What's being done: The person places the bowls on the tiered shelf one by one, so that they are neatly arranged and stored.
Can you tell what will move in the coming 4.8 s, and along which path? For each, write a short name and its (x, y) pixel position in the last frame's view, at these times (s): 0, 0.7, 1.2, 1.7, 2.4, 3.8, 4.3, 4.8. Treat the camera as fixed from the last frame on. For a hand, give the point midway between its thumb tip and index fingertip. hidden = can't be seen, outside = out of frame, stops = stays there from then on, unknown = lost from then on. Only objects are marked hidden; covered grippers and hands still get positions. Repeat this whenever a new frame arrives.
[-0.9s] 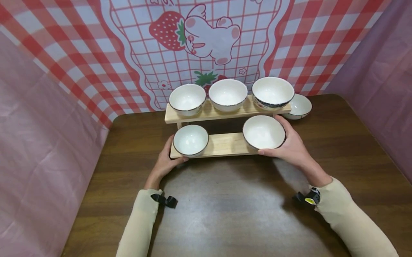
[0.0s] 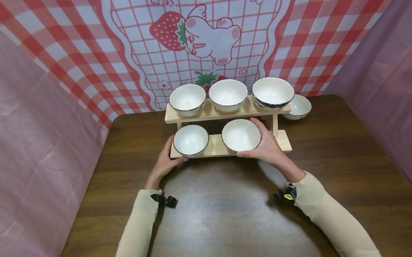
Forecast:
white bowl with brown rim: (241, 136) (234, 138) stops
right hand: (248, 135) (241, 137) (241, 137) (240, 136) (242, 135) (302, 117) (310, 110) (310, 108)

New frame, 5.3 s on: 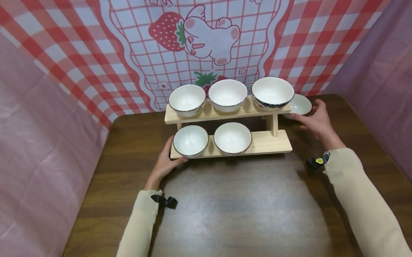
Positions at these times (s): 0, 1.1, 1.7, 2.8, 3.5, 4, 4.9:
right hand: (307, 107) (300, 104) (299, 104) (305, 107) (310, 111) stops

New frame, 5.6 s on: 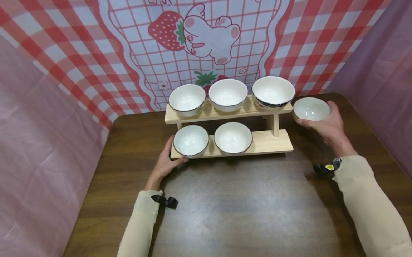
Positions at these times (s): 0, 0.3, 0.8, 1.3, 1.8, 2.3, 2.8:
pale green-white bowl with dark rim: (312, 111) (316, 111) (316, 119) (307, 126) (295, 131) (286, 133) (281, 135)
right hand: (315, 109) (319, 109) (321, 116) (312, 125) (300, 130) (292, 131) (287, 133)

